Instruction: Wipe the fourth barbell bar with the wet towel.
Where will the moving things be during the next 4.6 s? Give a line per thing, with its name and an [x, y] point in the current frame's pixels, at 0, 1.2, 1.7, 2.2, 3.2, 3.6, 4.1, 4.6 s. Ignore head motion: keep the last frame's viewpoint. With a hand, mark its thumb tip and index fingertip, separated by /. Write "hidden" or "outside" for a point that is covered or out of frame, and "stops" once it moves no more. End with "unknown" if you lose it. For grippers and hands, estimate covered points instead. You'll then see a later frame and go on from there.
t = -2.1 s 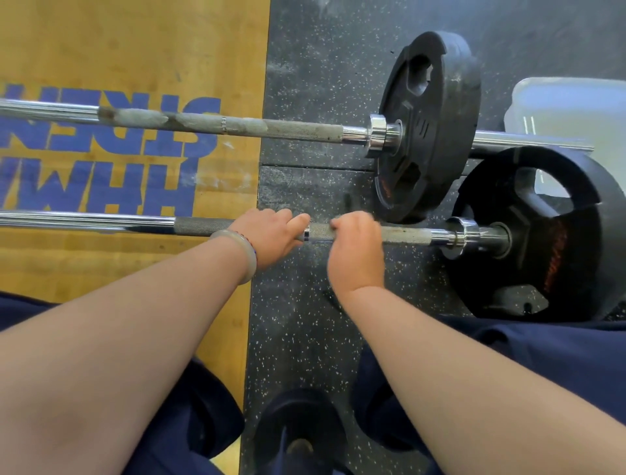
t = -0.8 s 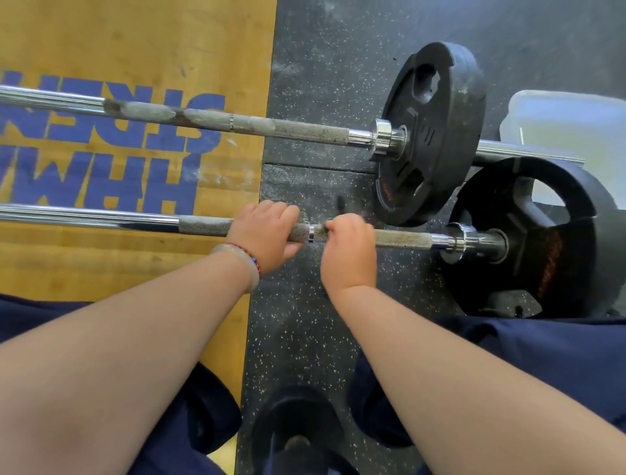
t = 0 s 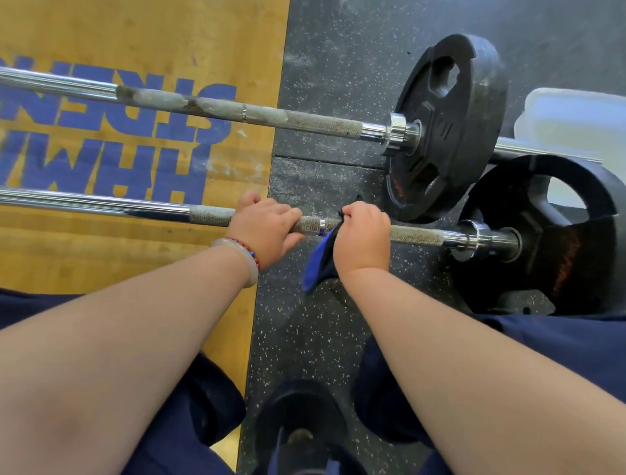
black and blue towel: [325, 255] [326, 245] [336, 236] [333, 234] [329, 237] [335, 243] stops
left hand: [304, 229]/[294, 220] [306, 230]/[303, 214] [306, 227]/[300, 216] [306, 228]/[299, 217] [305, 227]/[303, 210] [305, 227]/[301, 213] [305, 227]/[301, 213] [306, 224]/[297, 218]
right hand: [359, 212]/[346, 206] [336, 244]/[329, 241] [347, 227]/[346, 231] [336, 230]/[337, 235] [334, 228]/[332, 234] [344, 221]/[340, 226] stops

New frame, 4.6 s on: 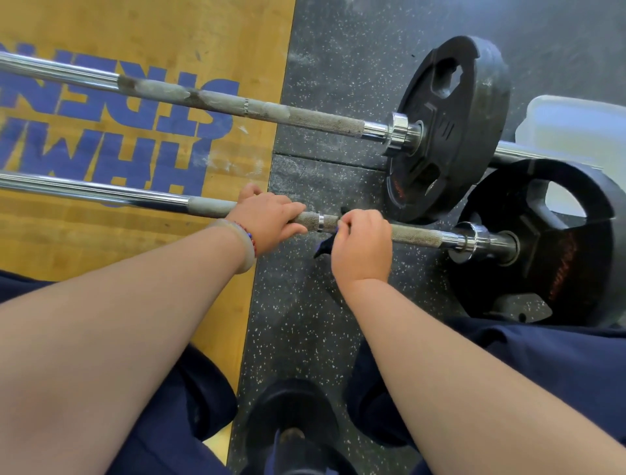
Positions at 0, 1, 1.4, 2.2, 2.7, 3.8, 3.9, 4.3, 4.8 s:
black and blue towel: [330, 242] [339, 237] [324, 247] [309, 248] [310, 247] [310, 241] [303, 212] [310, 239] [299, 233]
left hand: [305, 222]/[296, 215] [306, 219]/[299, 211] [292, 224]/[288, 206] [291, 222]/[273, 222] [292, 222]/[278, 218] [301, 217]/[306, 204] [305, 225]/[305, 206] [312, 201]/[297, 217] [311, 194]/[298, 213]
right hand: [342, 218]/[338, 223] [355, 204]/[348, 207] [347, 211]/[347, 207] [336, 212]/[330, 217] [318, 208]/[322, 225] [339, 218]/[346, 201] [334, 218]/[343, 203] [335, 217]/[341, 215] [336, 215]/[342, 218]

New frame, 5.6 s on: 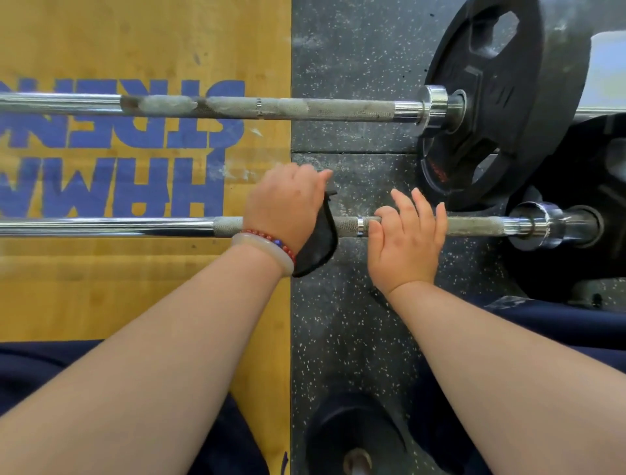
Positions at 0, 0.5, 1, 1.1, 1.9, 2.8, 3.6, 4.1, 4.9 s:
black and blue towel: [318, 235] [335, 214] [337, 217] [349, 222] [335, 223] [289, 216] [317, 243] [325, 243] [336, 243]
left hand: [324, 169]/[303, 192] [350, 225]/[332, 203] [337, 223]/[328, 213] [351, 236]/[343, 212] [335, 232]/[326, 205] [277, 239]/[273, 209] [272, 236]/[277, 210] stops
right hand: [377, 217]/[381, 218] [379, 215]/[383, 217] [378, 216]/[383, 217] [377, 216]/[383, 217] [377, 218]/[382, 203] [278, 246]/[281, 219] [330, 222]/[325, 202] [321, 230]/[309, 221] [355, 222]/[347, 208]

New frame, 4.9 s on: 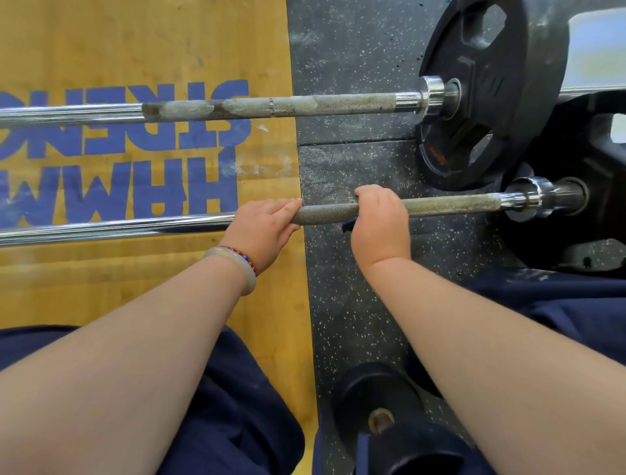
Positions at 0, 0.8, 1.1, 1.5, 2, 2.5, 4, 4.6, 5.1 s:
black and blue towel: [351, 224] [323, 236] [338, 217] [367, 231] [368, 236] [331, 214] [302, 228] [302, 196] [311, 202]
left hand: [290, 225]/[294, 202] [290, 225]/[293, 199] [297, 219]/[296, 208] [292, 221]/[292, 208] [292, 222]/[291, 207] [281, 220]/[267, 196] [259, 219]/[259, 204] stops
right hand: [367, 205]/[359, 192] [349, 212]/[340, 199] [302, 219]/[294, 208] [312, 216]/[303, 206] [316, 217]/[305, 211] [356, 159]/[348, 136] [314, 216]/[312, 206] [313, 153]/[315, 147] [305, 195]/[317, 172]

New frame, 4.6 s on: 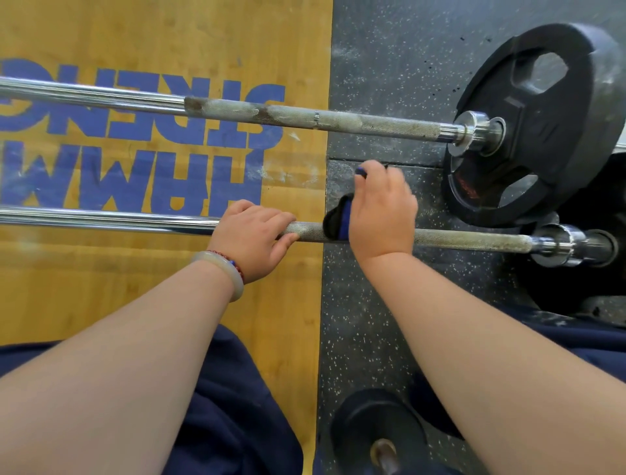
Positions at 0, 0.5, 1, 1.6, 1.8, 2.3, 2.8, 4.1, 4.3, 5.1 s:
black and blue towel: [342, 215] [349, 222] [360, 228] [384, 214] [322, 216] [343, 203] [342, 187] [340, 187] [340, 187] [325, 187]
left hand: [293, 231]/[290, 222] [295, 231]/[293, 219] [296, 235]/[292, 215] [296, 234]/[293, 212] [296, 234]/[293, 212] [297, 228]/[293, 206] [295, 218]/[289, 195] [294, 206]/[284, 177] [297, 203]/[288, 171] [297, 203]/[289, 171]
right hand: [362, 174]/[362, 168] [345, 215]/[358, 192] [376, 207]/[373, 200] [373, 221]/[370, 206] [314, 234]/[310, 219] [334, 220]/[330, 204] [334, 200]/[329, 188] [334, 203]/[329, 183] [334, 202]/[329, 182] [326, 208]/[318, 185]

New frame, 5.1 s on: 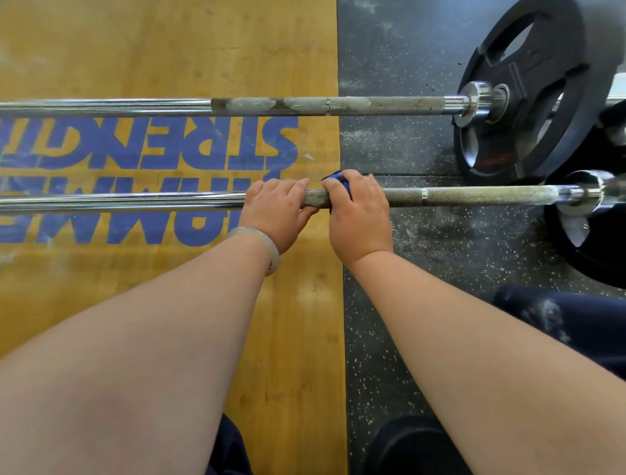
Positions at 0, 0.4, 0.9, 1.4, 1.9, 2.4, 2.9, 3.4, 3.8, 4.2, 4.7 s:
black and blue towel: [339, 184] [346, 183] [348, 184] [386, 179] [365, 179] [334, 183] [304, 192] [293, 199] [379, 189] [372, 190] [358, 186]
left hand: [313, 203]/[304, 174] [313, 203]/[304, 174] [313, 201]/[302, 171] [314, 200]/[305, 176] [315, 201]/[302, 189] [310, 204]/[297, 195] [301, 194]/[289, 192] [300, 199]/[294, 200] [304, 200]/[295, 196] [308, 202]/[293, 189] [313, 198]/[297, 197]
right hand: [342, 205]/[333, 183] [344, 200]/[334, 185] [345, 204]/[336, 185] [376, 193]/[373, 170] [358, 198]/[349, 180] [336, 204]/[323, 189] [315, 206]/[307, 196] [311, 206]/[295, 193] [383, 197]/[381, 176] [374, 199]/[375, 181] [366, 181]/[361, 167]

